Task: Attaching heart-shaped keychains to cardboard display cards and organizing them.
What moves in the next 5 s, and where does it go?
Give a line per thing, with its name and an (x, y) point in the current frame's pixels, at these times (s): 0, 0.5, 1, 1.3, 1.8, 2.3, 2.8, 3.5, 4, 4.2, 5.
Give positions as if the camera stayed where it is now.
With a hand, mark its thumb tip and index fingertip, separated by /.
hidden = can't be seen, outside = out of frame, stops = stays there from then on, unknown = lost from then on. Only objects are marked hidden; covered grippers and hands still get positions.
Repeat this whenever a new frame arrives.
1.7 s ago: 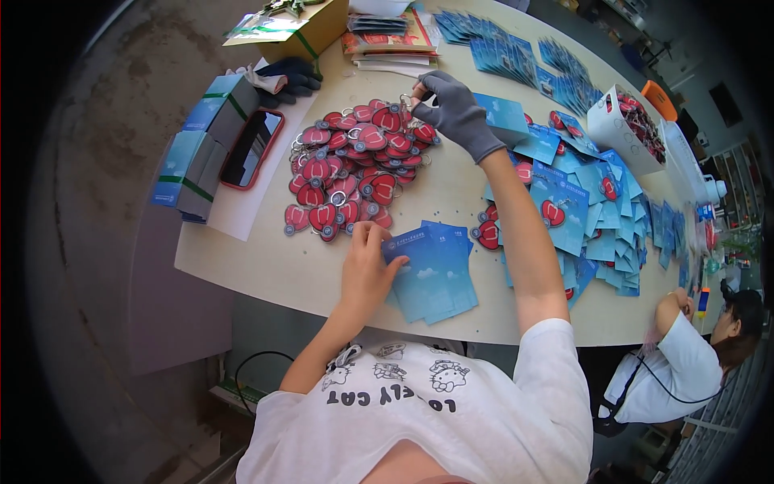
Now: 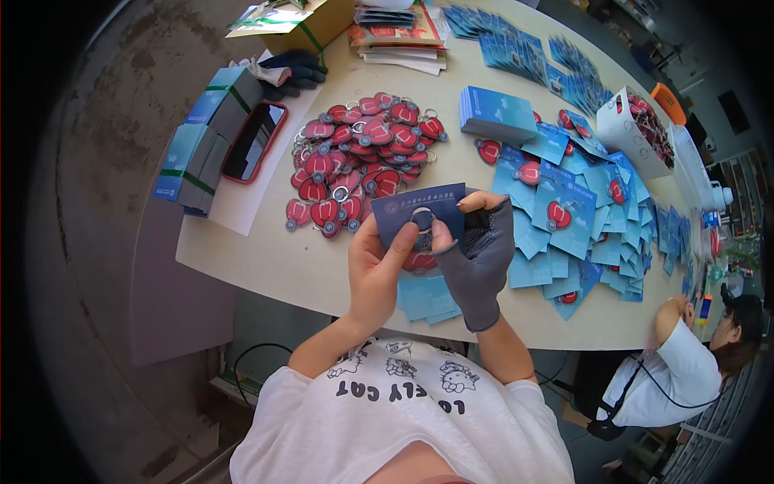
blue display card: (420, 221) (496, 235) (591, 214) stops
red heart keychain: (420, 259) (487, 257) (584, 222) stops
blue display card: hidden (437, 266) (433, 276) (417, 264) (402, 201) (421, 203) (420, 211) (427, 215) (421, 215) (419, 213) (416, 208)
red heart keychain: hidden hidden hidden hidden (438, 226) (427, 231) (427, 234) (434, 240) (424, 250) (422, 248) (418, 245)
left hand: (407, 226)/(411, 211) (438, 256)/(424, 215) (420, 273)/(397, 242) (408, 252)/(396, 245) (380, 192)/(379, 189) (419, 215)/(415, 198) (405, 216)/(405, 201) (417, 224)/(417, 210) (413, 218)/(403, 186) (411, 216)/(402, 187) (412, 200)/(404, 188)
right hand: (434, 225)/(462, 201) (503, 231)/(519, 201) (468, 179)/(471, 162) (438, 165)/(441, 158) (460, 210)/(461, 204) (436, 206)/(441, 200) (434, 207)/(466, 190) (445, 214)/(461, 191) (433, 222)/(456, 178) (424, 226)/(450, 180) (446, 211)/(475, 195)

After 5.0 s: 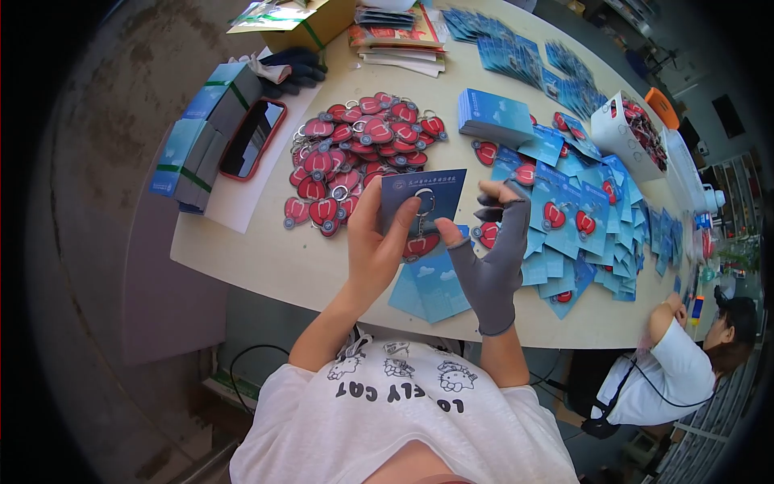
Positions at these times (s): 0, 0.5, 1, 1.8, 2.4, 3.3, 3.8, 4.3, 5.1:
blue display card: (421, 206) (606, 214) (599, 219) (599, 219) (599, 219) (599, 219) (599, 219) (599, 219) hidden
red heart keychain: (421, 243) (584, 205) (590, 200) (590, 200) (590, 200) (590, 200) (590, 200) (590, 200) hidden
blue display card: (440, 282) (440, 282) (440, 282) (440, 282) (430, 247) (422, 228) (432, 238) (427, 235) hidden
red heart keychain: hidden hidden hidden (478, 247) (475, 265) (420, 253) (425, 259) (424, 274) (560, 195)
blue display card: hidden hidden hidden hidden hidden (403, 209) (408, 208) (407, 230) (406, 250)
left hand: (416, 198)/(408, 187) (378, 208)/(361, 182) (389, 187)/(387, 173) (421, 264)/(398, 234) (402, 238)/(391, 236) (415, 235)/(411, 221) (419, 234)/(414, 216) (418, 234)/(408, 210) (417, 263)/(392, 210)
right hand: (450, 209)/(478, 195) (621, 213)/(624, 206) (441, 221)/(441, 204) (489, 237)/(480, 225) (460, 257)/(464, 234) (420, 252)/(426, 227) (446, 234)/(470, 205) (442, 236)/(452, 210) (533, 181)/(539, 171)

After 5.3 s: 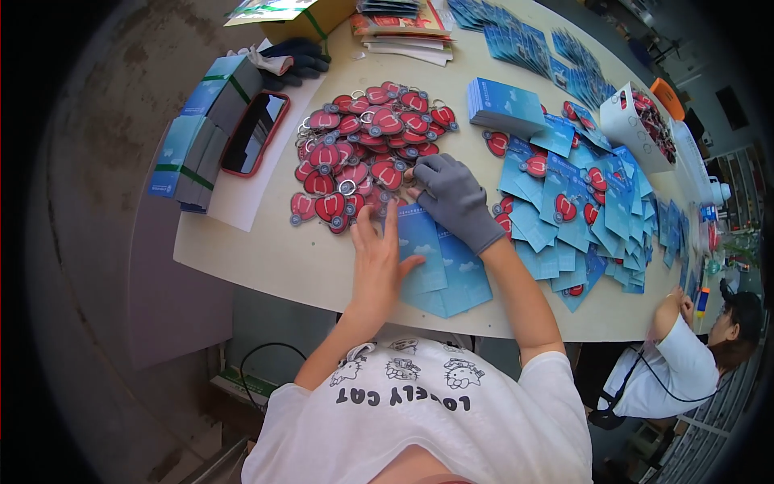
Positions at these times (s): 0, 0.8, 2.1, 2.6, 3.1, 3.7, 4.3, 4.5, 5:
blue display card: (420, 248) (428, 246) (441, 233) (619, 199) (605, 196) stops
red heart keychain: hidden (422, 190) (440, 275) (605, 207) (593, 192) stops
blue display card: (462, 271) (462, 271) (462, 271) (462, 271) (435, 262) (380, 224) (431, 242) (442, 239) (435, 246)
red heart keychain: hidden hidden hidden hidden hidden (449, 214) (453, 248) (450, 258) (437, 269)
left hand: (420, 258)/(390, 202) (419, 230)/(411, 211) (425, 228)/(418, 198) (442, 259)/(417, 217) (420, 250)/(407, 237) (376, 200)/(370, 192) (414, 218)/(410, 207) (441, 234)/(437, 218) (432, 242)/(434, 224)
right hand: (418, 189)/(421, 178) (444, 205)/(443, 204) (450, 228)/(482, 188) (638, 196)/(651, 182) (412, 190)/(415, 171) (452, 226)/(450, 212) (454, 238)/(459, 224) (453, 228)/(459, 216) (456, 235)/(468, 214)

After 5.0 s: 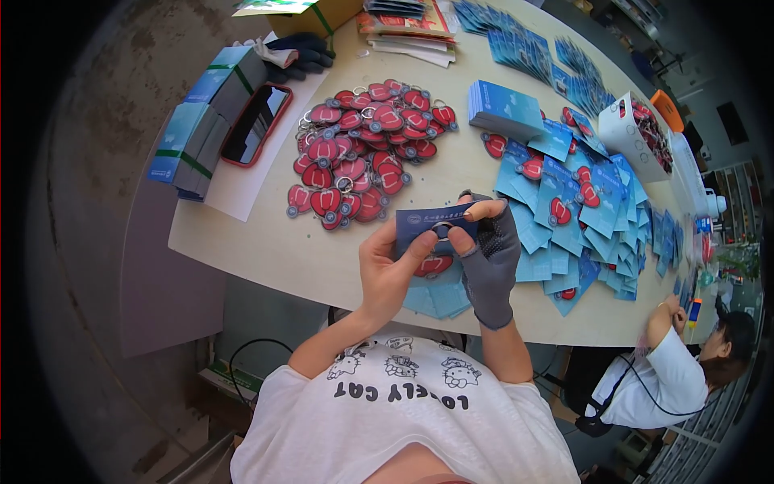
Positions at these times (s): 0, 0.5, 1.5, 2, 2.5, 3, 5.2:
blue display card: (437, 231) (442, 233) (622, 193) hidden hidden hidden hidden
red heart keychain: (433, 264) (432, 266) (610, 200) hidden hidden hidden hidden
stack of blue display cards: (507, 110) (507, 110) (507, 110) (508, 110) (504, 119) (500, 128) (363, 45)
left hand: (429, 236)/(432, 218) (430, 237)/(435, 220) (431, 260)/(432, 215) (447, 214)/(454, 166) (489, 119)/(478, 100) (488, 130)/(469, 116) (324, 72)/(328, 65)
right hand: (453, 230)/(467, 210) (454, 237)/(474, 218) (629, 195)/(643, 179) (526, 130)/(527, 80) (517, 129)/(510, 105) (514, 138)/(513, 114) (377, 58)/(376, 26)

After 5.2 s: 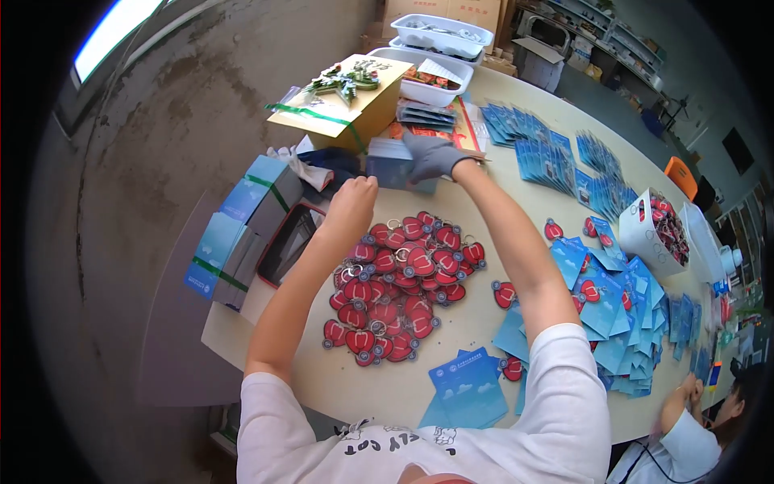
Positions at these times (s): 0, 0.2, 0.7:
stack of blue display cards: (400, 165) (423, 168) (410, 175)
left hand: (363, 199)/(367, 192) (363, 219)/(364, 216) (401, 203)/(405, 205)
right hand: (414, 183)/(413, 145) (427, 181)/(417, 161) (419, 178)/(411, 165)

